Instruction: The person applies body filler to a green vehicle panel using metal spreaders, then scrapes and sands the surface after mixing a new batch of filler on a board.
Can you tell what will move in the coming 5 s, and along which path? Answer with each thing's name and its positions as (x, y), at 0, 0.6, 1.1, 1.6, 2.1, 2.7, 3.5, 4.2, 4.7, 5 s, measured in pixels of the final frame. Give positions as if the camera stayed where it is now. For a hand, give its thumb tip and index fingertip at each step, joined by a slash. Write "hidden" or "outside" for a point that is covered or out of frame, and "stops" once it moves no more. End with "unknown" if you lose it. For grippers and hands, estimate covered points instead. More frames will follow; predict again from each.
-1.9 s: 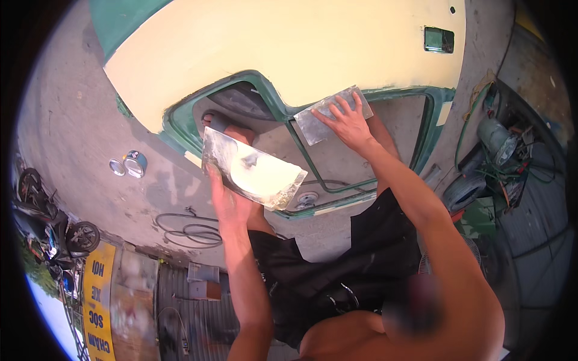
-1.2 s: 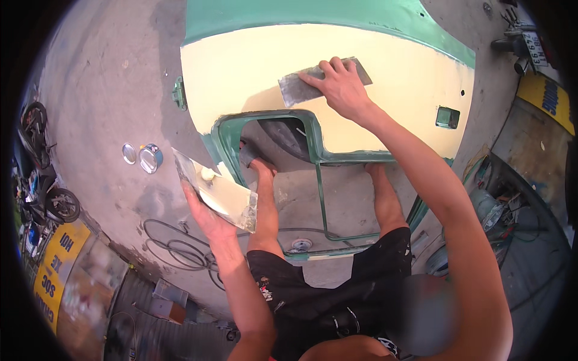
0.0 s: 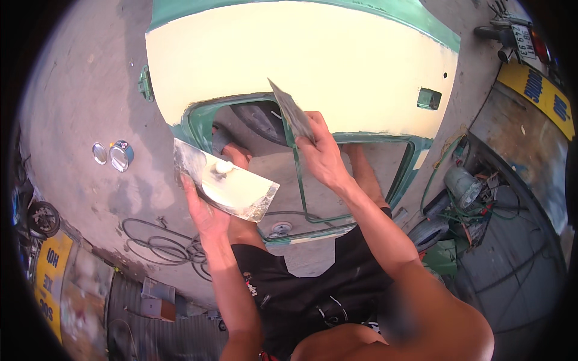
metal spreader smeared with yellow filler: (226, 183) (215, 153) (210, 170) (227, 167) (211, 166) (208, 181) (281, 106) (415, 130) (274, 199) (275, 222)
grey rectangular metal spreader: (291, 112) (324, 9) (287, 29) (327, 151) (290, 205) (305, 131) (391, 140) (454, 90) (361, 22) (366, 54)
left hand: (180, 178)/(194, 154) (169, 144)/(184, 121) (167, 162)/(181, 140) (188, 154)/(194, 133) (178, 155)/(191, 135) (167, 170)/(183, 147) (251, 123)/(238, 93) (420, 152)/(394, 145) (248, 204)/(256, 194) (252, 226)/(258, 218)
right hand: (295, 139)/(288, 111) (330, 13)/(309, 1) (308, 22)/(296, 17) (329, 155)/(315, 142) (307, 215)/(308, 206) (305, 133)/(304, 131) (390, 157)/(377, 147) (462, 94)/(447, 75) (369, 29)/(353, 16) (376, 53)/(359, 41)

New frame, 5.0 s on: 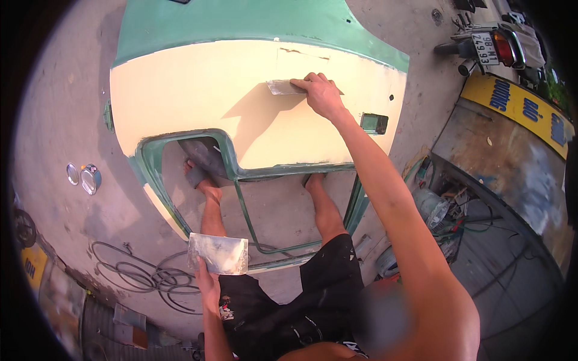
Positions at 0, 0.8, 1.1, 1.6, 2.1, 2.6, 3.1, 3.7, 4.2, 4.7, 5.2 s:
metal spreader smeared with yellow filler: (219, 254) (222, 255) (222, 254) (220, 255) (219, 254) (219, 254) (250, 215) (245, 171) (259, 209) (246, 211) (253, 204)
grey rectangular metal spreader: (303, 87) (298, 119) (301, 163) (294, 64) (290, 54) (285, 142) (305, 156) (329, 184) (336, 81) (329, 58) (324, 159)
left hand: (196, 256)/(204, 249) (204, 258)/(208, 251) (203, 255)/(205, 248) (203, 259)/(204, 251) (201, 256)/(203, 248) (200, 258)/(204, 249) (220, 209)/(224, 192) (222, 172)/(220, 158) (259, 212)/(250, 213) (234, 210)/(230, 210) (243, 199)/(234, 199)
right hand: (312, 85)/(295, 74) (302, 123)/(288, 110) (305, 167)/(292, 155) (300, 68)/(285, 53) (296, 55)/(282, 41) (290, 147)/(276, 129) (308, 175)/(307, 153) (331, 192)/(321, 187) (340, 85)/(330, 69) (330, 58)/(321, 49) (325, 164)/(315, 149)

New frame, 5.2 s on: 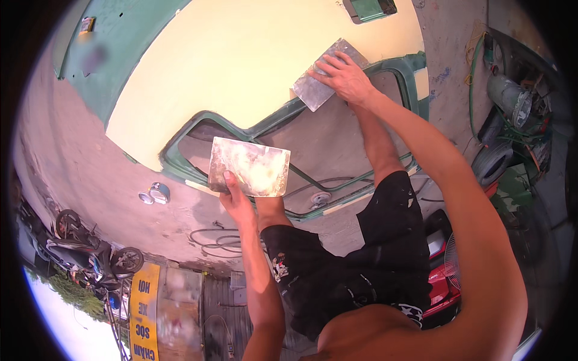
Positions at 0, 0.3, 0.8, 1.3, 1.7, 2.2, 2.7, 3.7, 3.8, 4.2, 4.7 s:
metal spreader smeared with yellow filler: (249, 168) (249, 171) (246, 170) (239, 173) (235, 174) (280, 169) (200, 194) (215, 188) (217, 186) (253, 168) (239, 150)
grey rectangular metal spreader: (330, 75) (343, 74) outside (251, 7) (328, 93) (316, 85) (231, 27) (294, 117) (296, 118) (278, 97) (298, 125)
left hand: (225, 173)/(235, 168) (226, 181)/(230, 174) (217, 185)/(228, 173) (210, 187)/(218, 174) (206, 186)/(212, 168) (237, 174)/(248, 155) (176, 215)/(179, 193) (187, 204)/(194, 183) (188, 203)/(195, 181) (212, 173)/(224, 154) (232, 170)/(223, 150)
right hand: (336, 80)/(311, 70) (345, 79)/(326, 74) outside (253, 9)/(241, 6) (336, 97)/(313, 86) (315, 96)/(306, 92) (238, 25)/(213, 30) (300, 120)/(278, 113) (301, 122)/(278, 115) (276, 121)/(267, 110) (297, 124)/(288, 117)

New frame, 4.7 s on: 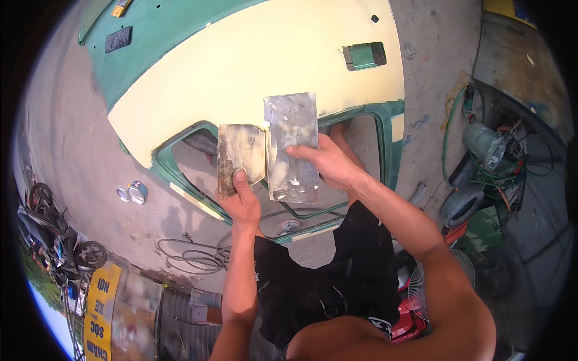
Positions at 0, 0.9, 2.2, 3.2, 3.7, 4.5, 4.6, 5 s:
metal spreader smeared with yellow filler: (242, 157) (243, 172) (229, 179) (224, 174) (220, 182) (196, 196) (218, 188) (280, 158)
grey rectangular metal spreader: (292, 147) (259, 20) (257, 21) (323, 122) (360, 98) (328, 96) (330, 53) (306, 3)
left hand: (235, 172)/(227, 155) (232, 173)/(235, 172) (213, 186)/(217, 181) (206, 176)/(211, 174) (200, 186)/(206, 183) (171, 203)/(177, 195) (191, 196)/(195, 186) (254, 163)/(257, 155)
right hand: (292, 146)/(284, 139) (268, 17)/(261, 17) (259, 23)/(246, 15) (324, 127)/(310, 116) (356, 108)/(361, 94) (330, 100)/(319, 84) (331, 57)/(318, 44) (308, 7)/(298, 2)

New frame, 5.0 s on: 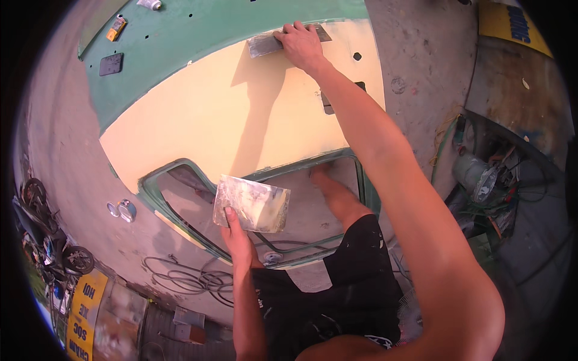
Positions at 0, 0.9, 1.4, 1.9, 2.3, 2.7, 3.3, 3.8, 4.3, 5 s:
metal spreader smeared with yellow filler: (252, 204) (224, 201) (237, 208) (204, 262) hidden hidden hidden hidden hidden hidden
grey rectangular metal spreader: (289, 40) (320, 84) (325, 34) (290, 86) hidden hidden hidden hidden hidden hidden
left hand: (226, 209)/(232, 198) (194, 208)/(203, 198) (203, 221)/(210, 208) (160, 270)/(172, 238) unknown
right hand: (290, 43)/(281, 38) (323, 86)/(303, 79) (323, 44)/(314, 31) (291, 98)/(281, 86) unknown

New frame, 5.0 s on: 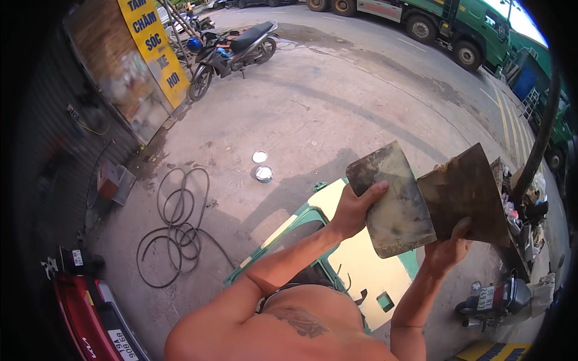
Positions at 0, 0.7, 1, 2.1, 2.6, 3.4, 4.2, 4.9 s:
metal spreader smeared with yellow filler: (391, 199) (366, 186) (366, 163) (363, 155) (375, 160) (386, 148) (392, 155) (406, 177)
grey rectangular metal spreader: (462, 199) (422, 184) (440, 192) (400, 209) (392, 210) (397, 228) (370, 215) (367, 221)
left hand: (378, 183)/(383, 177) (355, 170)/(359, 166) (356, 152)/(363, 149) (345, 150)/(360, 149) (364, 161)/(381, 162) (337, 133)/(390, 137) (342, 153)/(369, 152) (352, 176)/(380, 186)
right hand: (465, 227)/(469, 192) (425, 215)/(423, 188) (445, 183)/(435, 178) (409, 200)/(412, 193) (397, 204)/(404, 191) (409, 220)/(412, 202) (383, 201)/(386, 183) (381, 206)/(382, 187)

